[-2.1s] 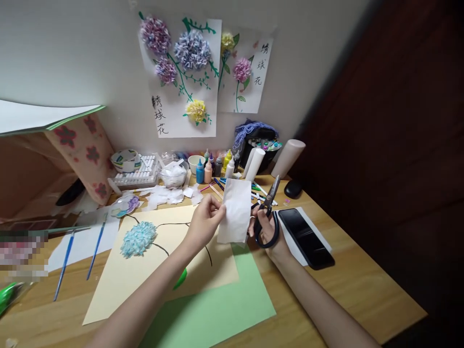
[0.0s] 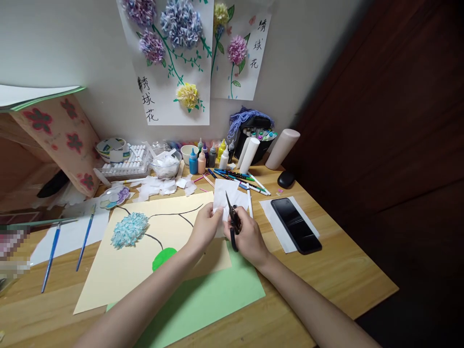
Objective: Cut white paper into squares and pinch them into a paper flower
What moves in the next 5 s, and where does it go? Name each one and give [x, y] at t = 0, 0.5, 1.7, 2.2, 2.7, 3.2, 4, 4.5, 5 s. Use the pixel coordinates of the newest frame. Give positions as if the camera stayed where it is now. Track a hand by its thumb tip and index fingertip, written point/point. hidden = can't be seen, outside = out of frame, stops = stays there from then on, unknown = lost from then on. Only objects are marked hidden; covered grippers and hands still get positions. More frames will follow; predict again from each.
white tissue paper: [225, 205] [215, 201] [212, 226] [216, 226] [216, 225] [225, 224] [233, 220] [241, 219] [236, 223]
black scissors: [233, 219] [248, 206] [252, 205] [250, 204] [249, 208] [257, 206] [266, 208] [271, 208] [272, 202]
left hand: [226, 207]/[227, 210] [218, 200]/[218, 196] [206, 215]/[207, 214] [214, 222]/[216, 223] [224, 212]/[217, 197] [225, 202]/[228, 208] [232, 200]/[227, 218] [241, 209]/[238, 218] [237, 200]/[234, 213]
right hand: [227, 224]/[231, 223] [228, 212]/[239, 211] [236, 205]/[242, 206] [233, 211]/[242, 208] [229, 214]/[241, 209] [239, 210]/[247, 206] [244, 211]/[253, 208] [249, 210]/[258, 207] [252, 202]/[257, 203]

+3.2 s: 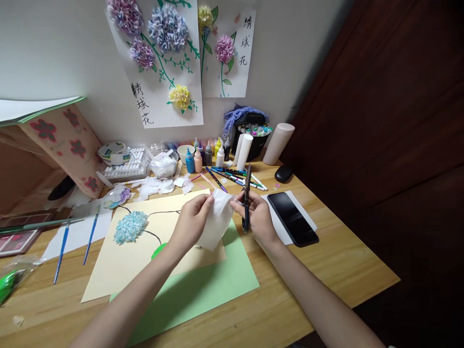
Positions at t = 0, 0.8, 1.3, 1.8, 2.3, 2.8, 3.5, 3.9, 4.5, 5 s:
white tissue paper: [216, 218] [222, 213] [229, 212] [225, 216] [228, 215] [227, 214] [231, 216] [232, 218] [228, 207] [219, 217]
black scissors: [246, 200] [254, 201] [258, 201] [260, 195] [263, 193] [264, 197] [266, 194] [268, 197] [256, 196] [237, 207]
left hand: [215, 197]/[219, 203] [220, 195]/[216, 212] [228, 202]/[226, 211] [224, 195]/[224, 207] [223, 194]/[224, 201] [222, 198]/[226, 200] [225, 202]/[225, 205] [227, 205]/[225, 203] [218, 195]/[217, 195] [213, 197]/[207, 203]
right hand: [228, 205]/[238, 200] [233, 205]/[241, 202] [236, 203]/[246, 201] [240, 196]/[246, 197] [241, 197]/[247, 196] [240, 200]/[247, 199] [242, 198]/[250, 196] [241, 200]/[251, 198] [235, 200]/[242, 197] [223, 219]/[230, 212]

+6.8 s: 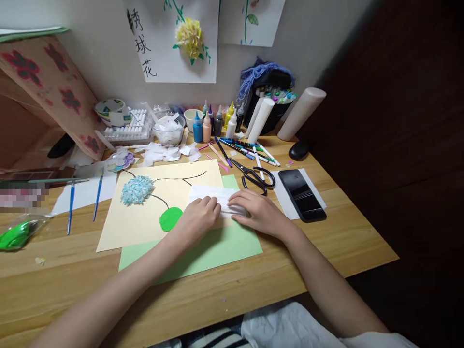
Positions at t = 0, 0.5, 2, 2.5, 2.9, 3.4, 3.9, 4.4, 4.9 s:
white tissue paper: [218, 201] [217, 203] [216, 204] [215, 204] [215, 205] [215, 206] [215, 206] [221, 174] [217, 182]
left hand: [210, 212]/[212, 216] [212, 219]/[218, 215] [209, 217]/[217, 207] [209, 219]/[216, 208] [208, 220]/[216, 210] [206, 226]/[215, 212] [219, 228]/[213, 200] [217, 180]/[210, 171] [218, 176]/[219, 179]
right hand: [235, 214]/[229, 208] [238, 216]/[233, 216] [240, 217]/[229, 217] [239, 219]/[227, 219] [238, 219]/[227, 218] [239, 223]/[226, 218] [228, 217]/[217, 207] [228, 181]/[226, 179] [227, 191]/[235, 185]

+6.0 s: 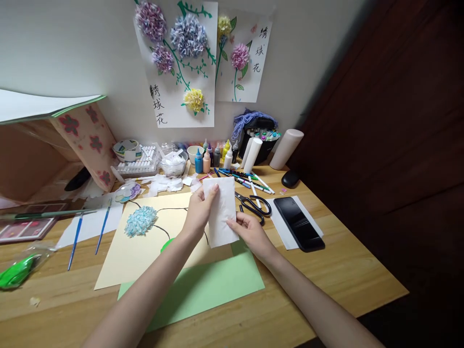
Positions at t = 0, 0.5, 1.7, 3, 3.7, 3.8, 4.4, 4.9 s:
white tissue paper: [220, 211] [225, 209] [231, 213] [235, 215] [230, 213] [228, 207] [198, 185] [186, 182]
black scissors: [249, 203] [249, 203] [249, 203] [249, 203] [249, 203] [249, 203] [247, 214] [210, 245]
left hand: [219, 185]/[221, 190] [232, 196]/[229, 199] [237, 201]/[236, 203] [233, 197]/[236, 206] [228, 203]/[229, 206] [226, 200]/[225, 204] [189, 180]/[193, 188] [178, 178]/[183, 185]
right hand: [227, 220]/[224, 222] [238, 209]/[244, 205] [241, 204]/[245, 206] [241, 205]/[247, 205] [238, 205]/[238, 210] [249, 199]/[243, 207] [241, 209]/[238, 219] [213, 237]/[198, 258]

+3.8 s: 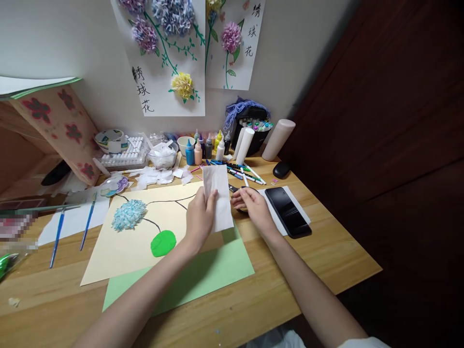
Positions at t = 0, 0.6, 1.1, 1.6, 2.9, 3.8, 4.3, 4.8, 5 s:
white tissue paper: [218, 198] [187, 177] [174, 173] [176, 173] [187, 180] [184, 178] [181, 180] [185, 180] [187, 181]
black scissors: [240, 193] [232, 207] [182, 242] [181, 235] [191, 231] [185, 220] [182, 215] [184, 212] [187, 211]
left hand: [216, 191]/[216, 196] [177, 171]/[183, 179] [165, 169]/[172, 177] [166, 169]/[172, 176] [178, 174]/[183, 182] [175, 174]/[180, 178] [175, 175]/[181, 181] [179, 174]/[185, 181] [180, 174]/[187, 179]
right hand: [239, 190]/[234, 197] [231, 200]/[229, 210] [202, 227]/[188, 249] [200, 221]/[188, 242] [195, 227]/[198, 237] [191, 213]/[192, 228] [189, 212]/[192, 224] [193, 207]/[191, 220] [192, 207]/[192, 222]

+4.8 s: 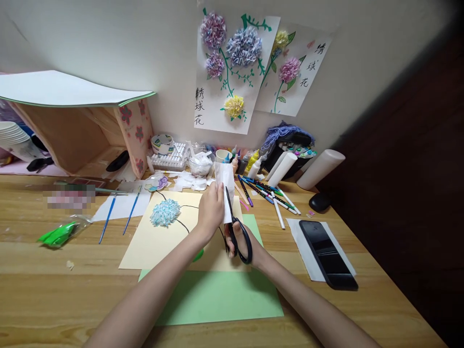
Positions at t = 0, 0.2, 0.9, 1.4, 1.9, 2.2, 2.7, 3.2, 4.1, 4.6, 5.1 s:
white tissue paper: [225, 191] [227, 192] [230, 195] [229, 196] [231, 197] [234, 198] [227, 202] [228, 206] [229, 209] [231, 212] [229, 214]
black scissors: [234, 225] [235, 224] [237, 223] [238, 222] [238, 221] [242, 215] [237, 220] [238, 221] [240, 218] [243, 213] [261, 202]
left hand: [222, 184]/[224, 192] [223, 185]/[226, 190] [226, 187]/[228, 195] [224, 187]/[225, 197] [227, 189]/[227, 200] [230, 190]/[230, 201] [220, 181]/[221, 190] [220, 185]/[222, 196] [224, 186]/[226, 197] [228, 187]/[229, 199] [232, 188]/[231, 200]
right hand: [234, 221]/[224, 232] [233, 220]/[225, 234] [230, 219]/[228, 231] [233, 218]/[228, 230] [233, 216]/[230, 229] [241, 212]/[235, 227] [234, 220]/[232, 231] [233, 222]/[230, 233] [234, 221]/[235, 230] [241, 218]/[238, 226] [263, 189]/[249, 206]

